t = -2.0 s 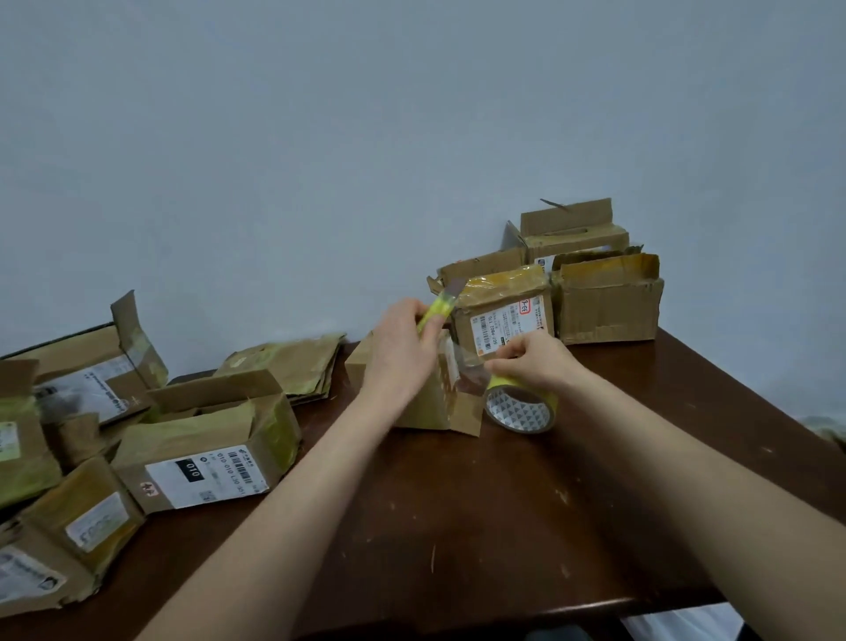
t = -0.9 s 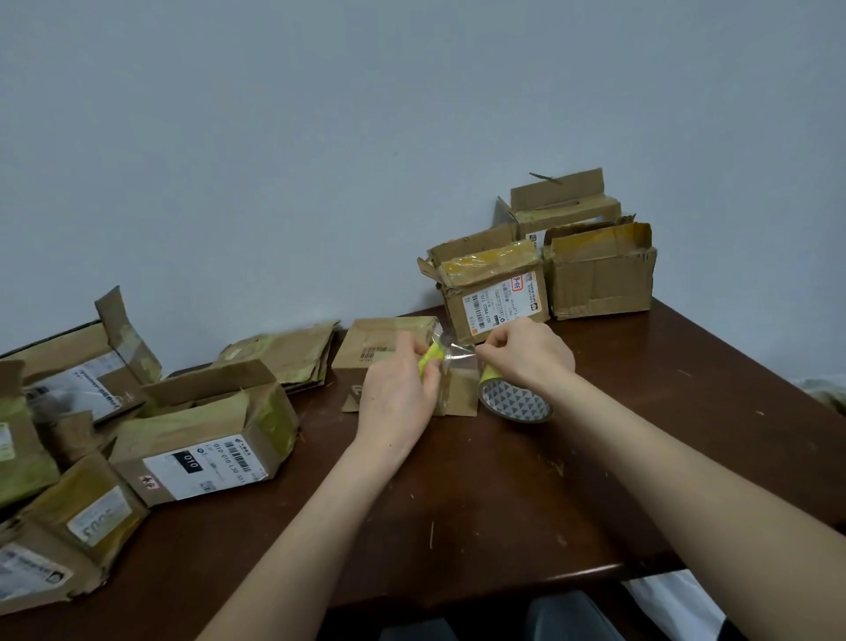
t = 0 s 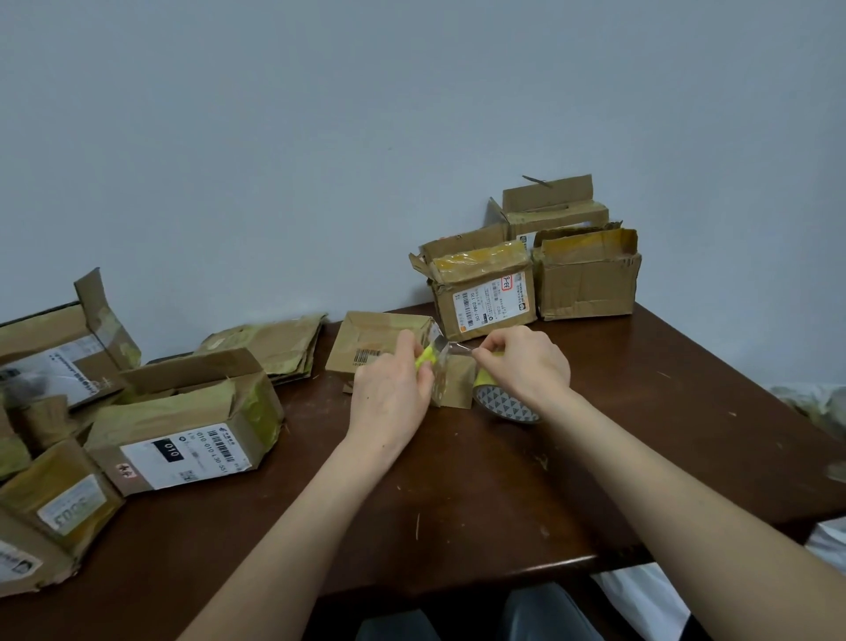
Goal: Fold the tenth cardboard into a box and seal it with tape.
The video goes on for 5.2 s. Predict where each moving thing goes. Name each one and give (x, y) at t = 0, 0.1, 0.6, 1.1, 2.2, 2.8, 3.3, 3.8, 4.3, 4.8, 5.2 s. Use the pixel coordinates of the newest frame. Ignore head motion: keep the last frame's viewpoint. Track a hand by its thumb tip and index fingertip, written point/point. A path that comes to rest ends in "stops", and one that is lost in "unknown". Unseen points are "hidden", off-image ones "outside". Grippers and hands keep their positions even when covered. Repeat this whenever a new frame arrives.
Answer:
small cardboard box with dotted side: (378, 350) (378, 350) (378, 350) (378, 350) (378, 350) (378, 350) (375, 331) (331, 287) (467, 198) (481, 229) (485, 226)
roll of yellowish tape: (506, 398) (506, 398) (499, 394) (525, 382) (579, 359) (629, 364) (595, 368) stops
yellow utility knife: (427, 355) (429, 356) (439, 349) hidden (436, 415) stops
left hand: (429, 355)/(421, 350) (430, 356)/(421, 349) (430, 344)/(433, 323) (436, 368)/(430, 361) (559, 304)/(563, 315) (395, 269)/(396, 266) (410, 303)/(383, 325) (286, 256)/(296, 282) (449, 226)/(440, 209) (441, 258)/(442, 242) (394, 270)/(391, 247)
right hand: (477, 343)/(477, 354) (477, 343)/(476, 353) (471, 341)/(470, 352) (500, 331)/(499, 343) (551, 329)/(573, 313) (535, 344)/(544, 327) (412, 304)/(459, 295) (368, 292)/(394, 269) (492, 235)/(498, 204) (490, 253)/(505, 222) (443, 263)/(445, 244)

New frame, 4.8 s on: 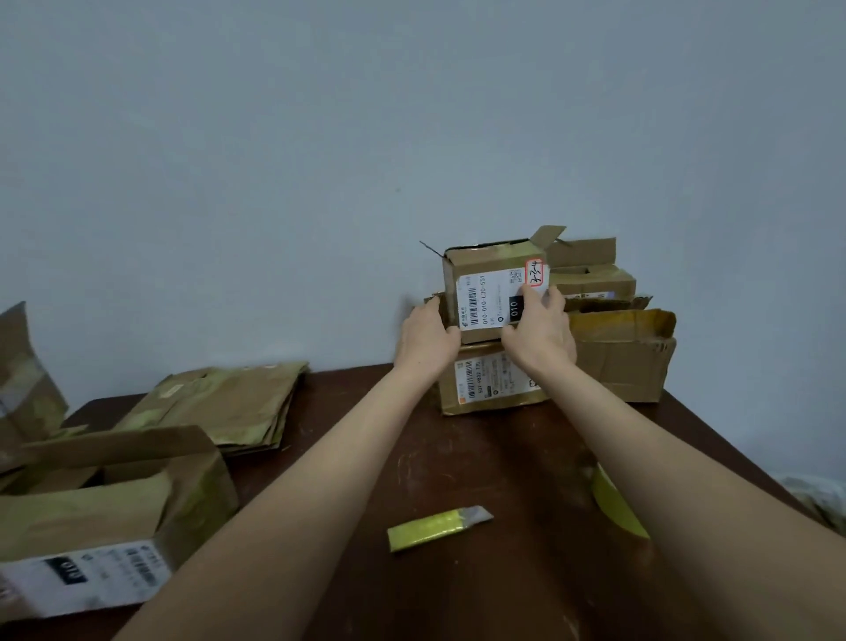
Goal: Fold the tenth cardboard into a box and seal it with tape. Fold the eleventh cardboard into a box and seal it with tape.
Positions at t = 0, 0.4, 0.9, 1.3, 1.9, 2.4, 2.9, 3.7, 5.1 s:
cardboard box with red tape strip: (218, 404) (218, 404) (223, 403) (201, 322) (311, 394) (370, 443) (323, 541) (314, 519) (335, 333)
left hand: (450, 324)/(452, 305) (393, 338)/(392, 307) (169, 365)/(175, 349) (123, 336)/(125, 312) (234, 345)/(138, 319) (320, 457)/(230, 420) (274, 544)/(202, 444) (263, 531)/(205, 437) (283, 283)/(292, 278)
right hand: (506, 323)/(525, 287) (453, 332)/(456, 308) (244, 395)/(262, 397) (272, 338)/(267, 325) (436, 428)/(425, 418) (481, 458)/(486, 429) (379, 565)/(442, 408) (373, 576)/(422, 409) (358, 393)/(420, 295)

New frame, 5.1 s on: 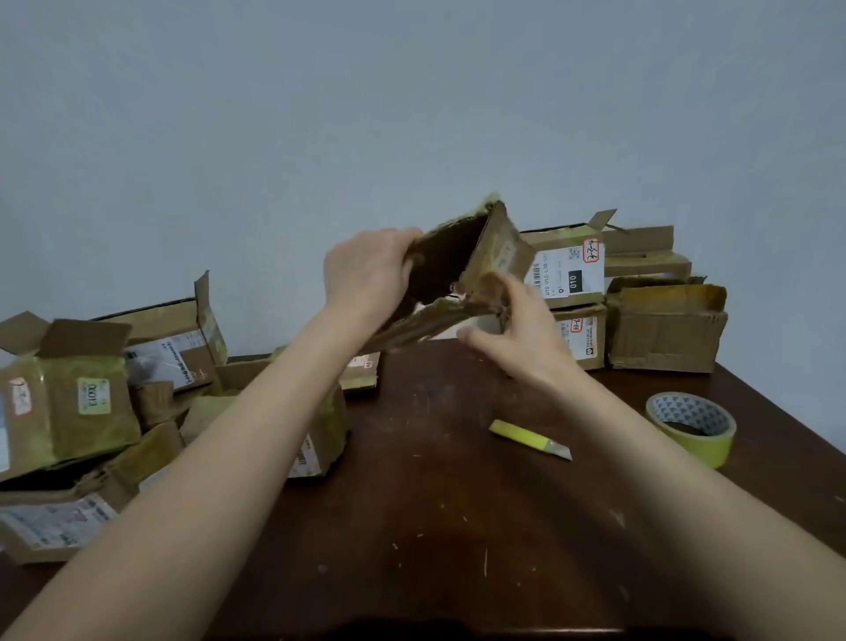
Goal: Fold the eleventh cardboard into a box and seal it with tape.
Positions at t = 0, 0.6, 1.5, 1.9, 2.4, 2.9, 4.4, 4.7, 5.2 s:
cardboard box with red tape strip: (443, 280) (435, 393) (426, 415) (441, 430) (447, 438) (452, 428) (483, 409) (489, 416) (487, 407)
yellow utility knife: (530, 439) (530, 439) (530, 439) (530, 439) (530, 439) (530, 439) (391, 369) (342, 496) hidden
left hand: (411, 244)/(414, 242) (361, 261)/(341, 235) (377, 339)/(377, 350) (408, 368)/(413, 349) (454, 408)/(445, 368) (463, 411)/(457, 363) (390, 354)/(381, 385) (347, 480)/(336, 496) (457, 350)/(417, 332)
right hand: (457, 324)/(501, 258) (455, 410)/(517, 315) (471, 366)/(500, 318) (470, 378)/(465, 362) (463, 372)/(448, 367) (531, 381)/(538, 385) (466, 368)/(459, 353) (475, 375)/(464, 362) (495, 372)/(507, 349)

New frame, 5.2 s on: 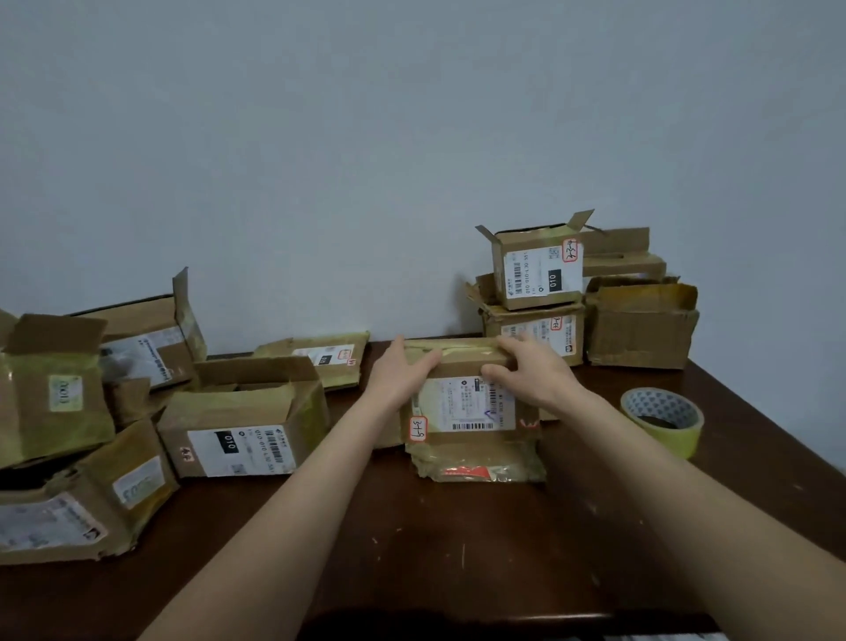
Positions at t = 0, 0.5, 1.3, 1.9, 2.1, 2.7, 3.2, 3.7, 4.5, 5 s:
cardboard box with red tape strip: (469, 403) (464, 410) (490, 416) (488, 420) (487, 420) (487, 420) (489, 424) stops
roll of yellowish tape: (661, 420) (661, 420) (641, 418) (503, 344) (502, 343) (507, 339) (493, 345) (485, 339) (548, 346) (547, 343)
left hand: (440, 346)/(401, 330) (480, 377)/(463, 346) (502, 385)/(500, 362) (459, 306)/(468, 334) (462, 322)/(462, 339) (401, 337)/(406, 343) (412, 378)/(414, 389) (482, 406)/(454, 346) (503, 409)/(492, 357) (439, 371)/(427, 370)
right hand: (477, 368)/(489, 346) (476, 376)/(480, 354) (643, 417)/(624, 399) (488, 301)/(478, 308) (483, 304)/(476, 308) (464, 318)/(470, 297) (471, 318)/(480, 314) (487, 323)/(496, 308) (507, 324)/(503, 312) (516, 311)/(528, 301)

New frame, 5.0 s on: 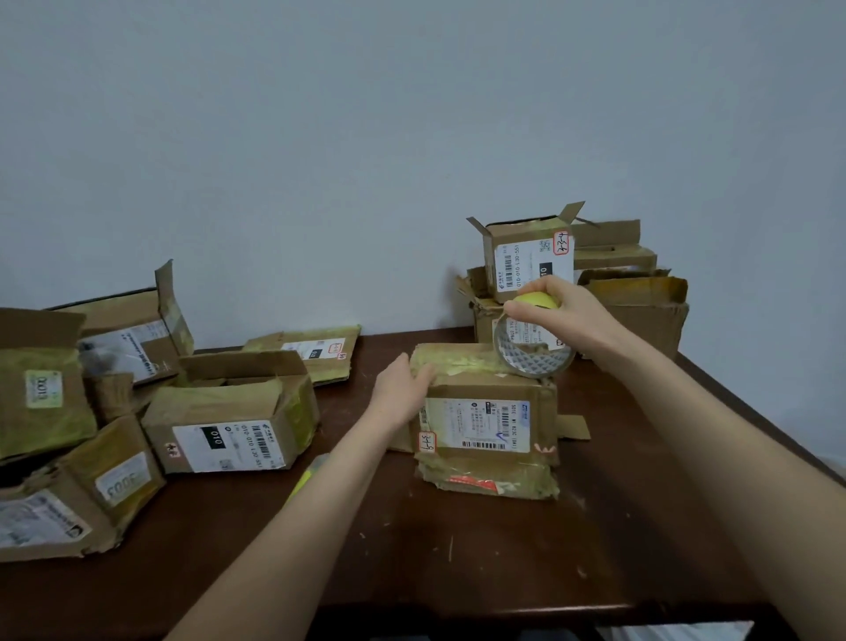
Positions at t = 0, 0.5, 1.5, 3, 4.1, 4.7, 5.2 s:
cardboard box with red tape strip: (482, 416) (463, 417) (461, 409) (421, 386) stops
roll of yellowish tape: (534, 337) (502, 339) (573, 419) (544, 416) (548, 420) (541, 412) (591, 412)
yellow utility knife: (308, 477) (308, 477) (308, 477) (311, 481) (499, 371) (510, 409) (517, 438)
left hand: (426, 366)/(415, 364) (495, 381)/(474, 356) (553, 398)/(507, 348) (325, 485)/(294, 474) (500, 370)/(492, 351) (489, 369)/(497, 352) (523, 437)/(515, 426)
right hand: (503, 304)/(516, 294) (496, 314)/(505, 291) (548, 398)/(552, 379) (512, 384)/(512, 382) (532, 370)/(528, 379) (528, 360)/(522, 365) (585, 357)/(580, 364)

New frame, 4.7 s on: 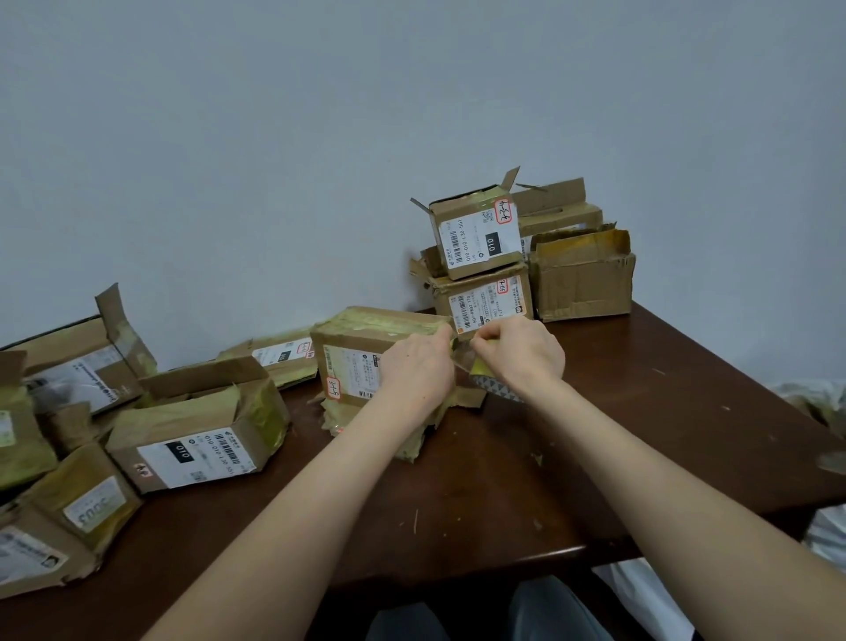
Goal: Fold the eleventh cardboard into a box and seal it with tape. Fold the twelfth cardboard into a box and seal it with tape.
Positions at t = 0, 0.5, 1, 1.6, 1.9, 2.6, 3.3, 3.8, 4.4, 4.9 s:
cardboard box with red tape strip: (373, 367) (373, 367) (373, 367) (373, 367) (371, 369) (374, 382) (360, 314) (372, 289) (333, 284) hidden
flattened cardboard with white label: (275, 354) (275, 354) (275, 354) (275, 354) (275, 354) (275, 354) (275, 354) (275, 354) (240, 319) (318, 263)
roll of yellowish tape: (497, 379) (544, 373) (571, 358) (650, 375) (616, 377) stops
yellow utility knife: (466, 382) (479, 408) (475, 429) stops
left hand: (438, 346)/(447, 328) (480, 406)/(474, 397) (550, 328)/(551, 325) (380, 267)/(388, 273) (362, 306)/(347, 304) (326, 342)/(320, 356) (334, 358)/(320, 329) (341, 336)/(331, 314) (267, 299)/(265, 272) (260, 258)/(182, 259)
right hand: (476, 332)/(473, 337) (529, 320)/(526, 327) (557, 320)/(552, 325) (554, 345)/(558, 342) (381, 321)/(416, 301) (392, 328)/(417, 341) (399, 350)/(398, 335) (380, 338)/(381, 317) (295, 322)/(298, 324) (393, 288)/(389, 278)

